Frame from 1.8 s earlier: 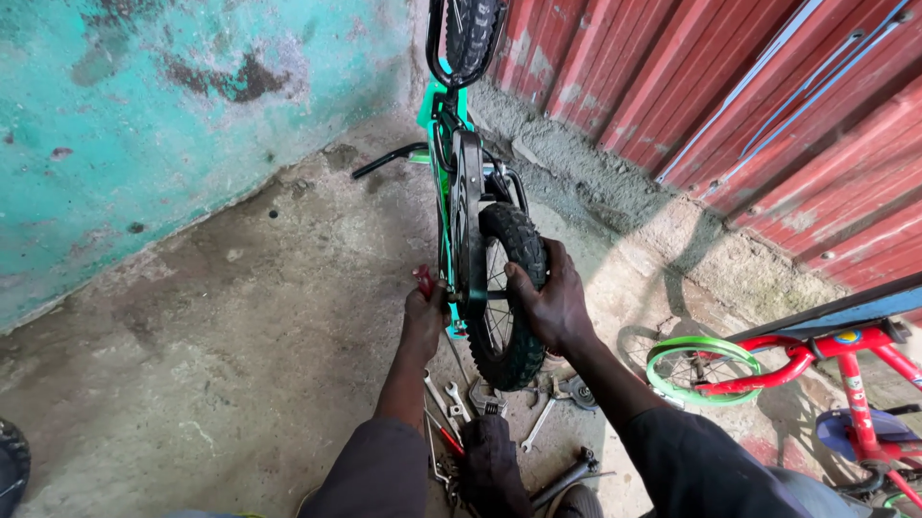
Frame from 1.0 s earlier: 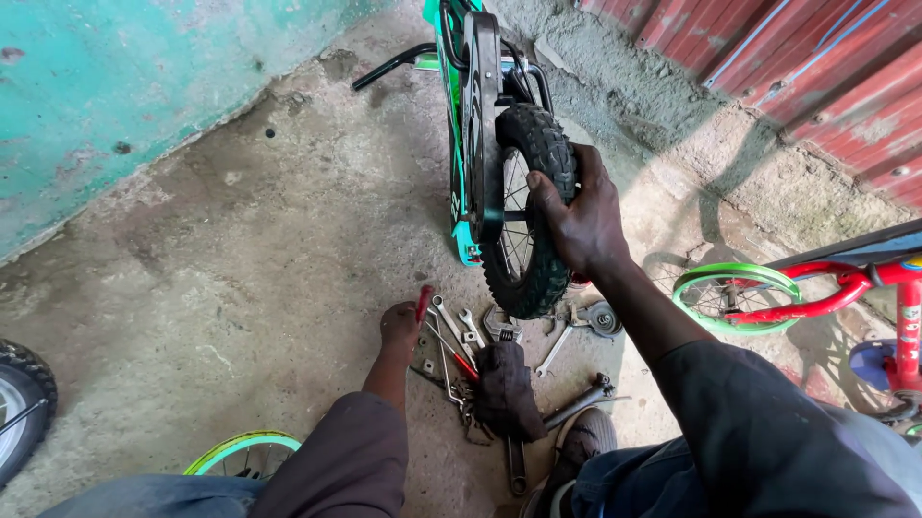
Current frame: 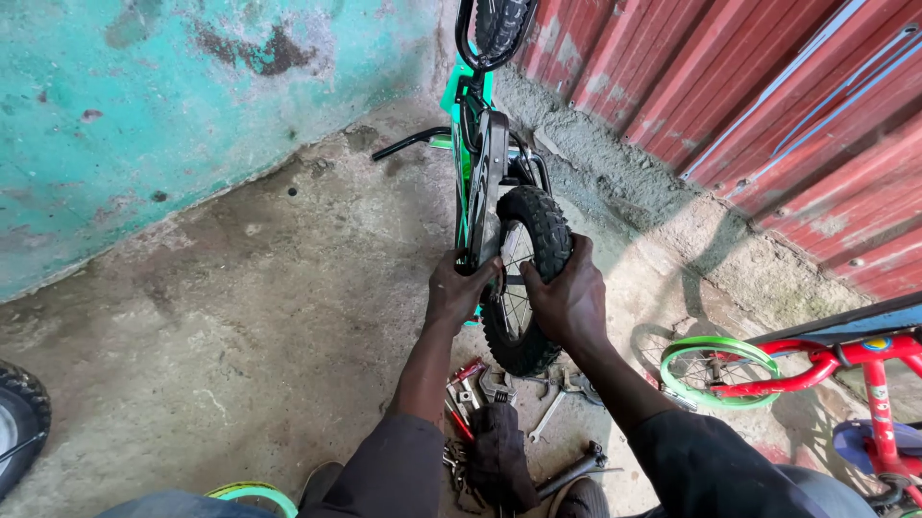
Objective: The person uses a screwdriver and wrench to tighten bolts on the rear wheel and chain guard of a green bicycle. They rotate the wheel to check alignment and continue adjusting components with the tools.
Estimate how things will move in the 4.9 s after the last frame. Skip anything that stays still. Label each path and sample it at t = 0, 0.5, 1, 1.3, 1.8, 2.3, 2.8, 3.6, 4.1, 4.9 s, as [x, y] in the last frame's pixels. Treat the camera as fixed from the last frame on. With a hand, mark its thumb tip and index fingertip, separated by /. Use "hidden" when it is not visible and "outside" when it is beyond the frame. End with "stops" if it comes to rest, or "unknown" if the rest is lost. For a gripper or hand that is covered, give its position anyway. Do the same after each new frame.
long silver combination wrench: [457, 400] [457, 400] [457, 400] [457, 400] [457, 400] [457, 400] [457, 400] [457, 400] [457, 400] [416, 286]
left hand: [502, 257]/[471, 254] [497, 255]/[468, 252] [469, 254]/[470, 254] [461, 257]/[482, 268] [465, 269]/[468, 279] [448, 262]/[465, 280] [483, 273]/[474, 259] [432, 352]/[428, 348] [436, 327]/[435, 333] [420, 300]/[421, 307]
right hand: [522, 265]/[564, 244] [524, 272]/[563, 245] [522, 292]/[566, 258] [522, 286]/[565, 254] [522, 282]/[563, 250] [522, 276]/[566, 244] [524, 273]/[565, 244] [522, 268]/[562, 241] [532, 268]/[568, 242] [538, 265]/[575, 242]

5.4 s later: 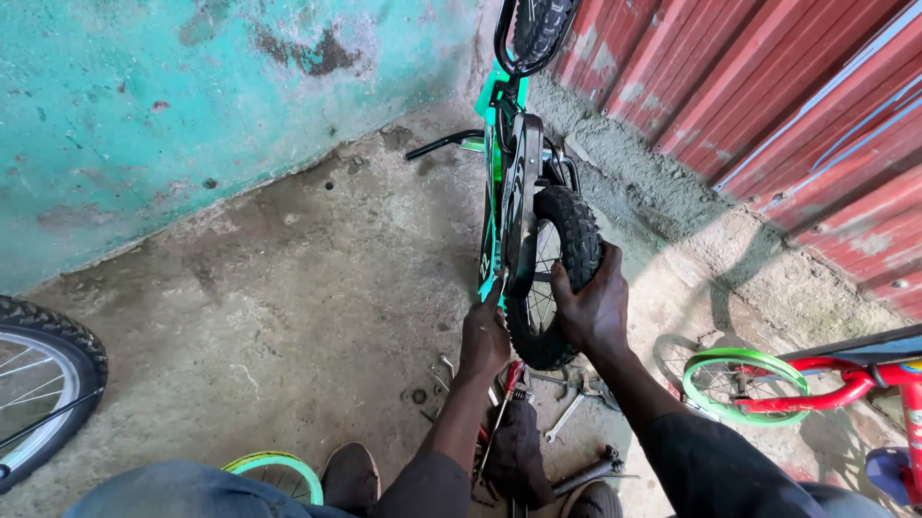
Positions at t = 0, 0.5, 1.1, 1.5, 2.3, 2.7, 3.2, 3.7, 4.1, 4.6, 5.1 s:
long silver combination wrench: [493, 298] [505, 292] [506, 296] [500, 307] [502, 311] [499, 313] [508, 321] [483, 321] [484, 294] [485, 297] [488, 331]
left hand: [497, 310]/[504, 287] [501, 308]/[505, 290] [499, 320]/[502, 297] [492, 328]/[495, 363] [487, 331]/[490, 359] [490, 326]/[494, 363] [502, 332]/[510, 364] [470, 337]/[475, 370] [482, 286]/[488, 323] [484, 318]/[485, 288] [493, 291]/[501, 306]
right hand: [555, 266]/[595, 248] [662, 236]/[599, 256] [580, 249]/[573, 254] [576, 251]/[569, 257] [570, 252]/[562, 259] [571, 256]/[562, 264] stops

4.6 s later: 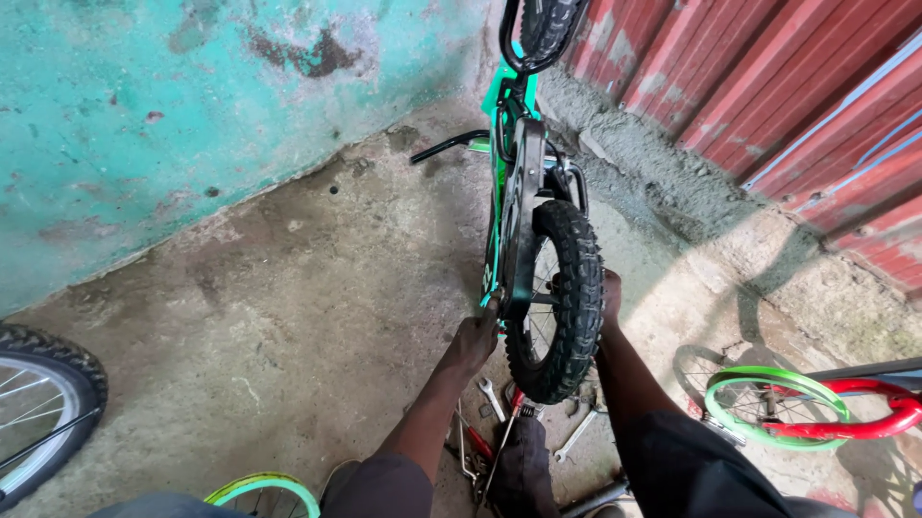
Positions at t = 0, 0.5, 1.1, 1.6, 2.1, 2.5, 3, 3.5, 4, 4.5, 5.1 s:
long silver combination wrench: [490, 315] [480, 363] [489, 302] [496, 301] [481, 351] [490, 297] [496, 286] [481, 383] [488, 294] [495, 271] [486, 294]
left hand: [492, 331]/[493, 302] [497, 312]/[506, 329] [497, 297]/[499, 325] [502, 290]/[498, 343] [510, 319]/[499, 333] [489, 290]/[496, 326] [506, 285]/[504, 293] [503, 279]/[514, 334] [498, 293]/[496, 289] [502, 279]/[497, 283] [478, 307]/[482, 291]

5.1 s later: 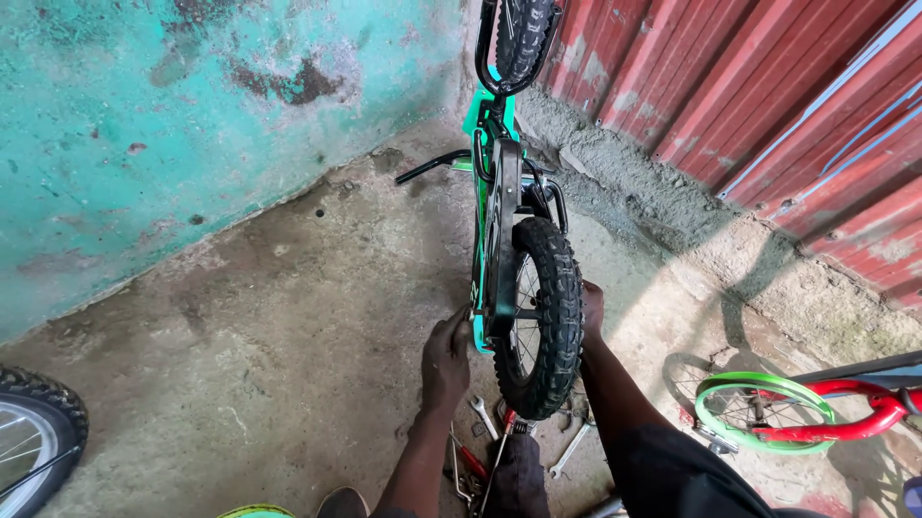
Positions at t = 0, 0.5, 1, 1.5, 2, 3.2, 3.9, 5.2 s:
long silver combination wrench: [471, 312] [475, 306] [481, 314] [482, 316] [484, 353] [481, 317] [480, 316] [437, 284]
left hand: [464, 326]/[468, 309] [475, 320]/[483, 309] [481, 323]/[478, 307] [487, 319]/[484, 303] [485, 306]/[483, 312] [480, 322]/[481, 301] [484, 319]/[483, 300] [452, 304]/[456, 318]

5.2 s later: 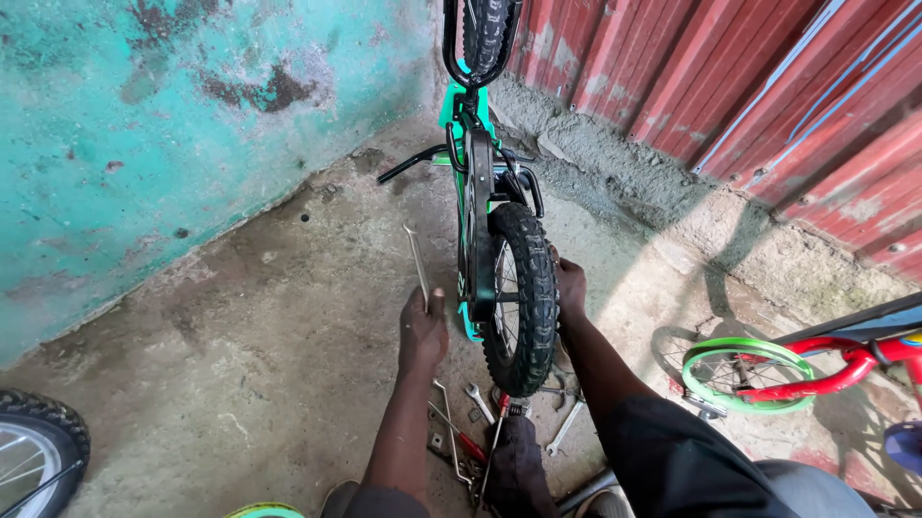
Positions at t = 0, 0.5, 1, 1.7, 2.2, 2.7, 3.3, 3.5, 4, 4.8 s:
long silver combination wrench: [421, 273] [552, 193] [556, 318] [530, 326] [531, 320] [528, 321] [527, 328] [525, 334] [521, 333] [514, 335]
green child's bicycle: [486, 201] [468, 219] [487, 203] [472, 205] [468, 198] [472, 200] [471, 196] [470, 198] [471, 195] [474, 184]
left hand: [437, 292]/[441, 305] [547, 338]/[531, 309] [459, 293]/[462, 288] [462, 280]/[436, 294] [469, 296]/[432, 293] [448, 281]/[430, 257] [441, 269]/[440, 264] [441, 273]/[445, 268] stops
right hand: [550, 251]/[545, 266] [530, 199]/[511, 193] [547, 330]/[543, 334] [526, 344]/[518, 329] [531, 334]/[526, 309] [530, 332]/[526, 315] [529, 342]/[514, 341] [524, 343]/[510, 358] [516, 345]/[507, 356] [506, 349]/[503, 380]

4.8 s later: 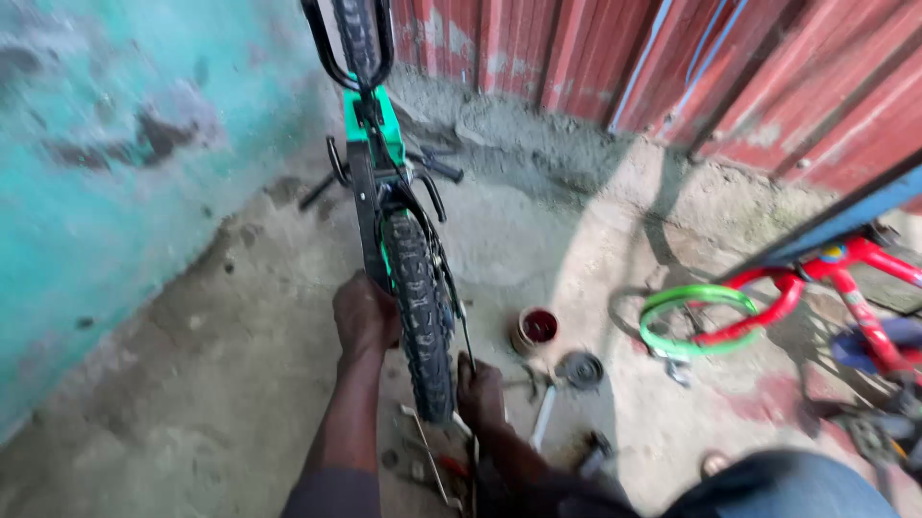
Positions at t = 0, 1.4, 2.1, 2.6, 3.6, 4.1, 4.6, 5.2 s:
long silver combination wrench: [468, 348] [451, 379] [468, 302] [472, 307] [515, 302] [459, 320] [454, 335] [468, 351]
green child's bicycle: [386, 206] [380, 217] [380, 224] stops
left hand: [381, 308]/[379, 305] [373, 302]/[364, 299] [364, 307]/[358, 302] [363, 302]/[361, 306] [366, 299]/[354, 296] [365, 295]/[354, 296] [357, 299]/[348, 293] [359, 309]/[345, 294]
right hand: [463, 365]/[467, 397] [451, 388]/[448, 392] [452, 309]/[454, 329] [450, 311]/[451, 328] [521, 277]/[507, 286] [506, 333]/[474, 292] [459, 332]/[458, 311] [475, 325]/[473, 334]

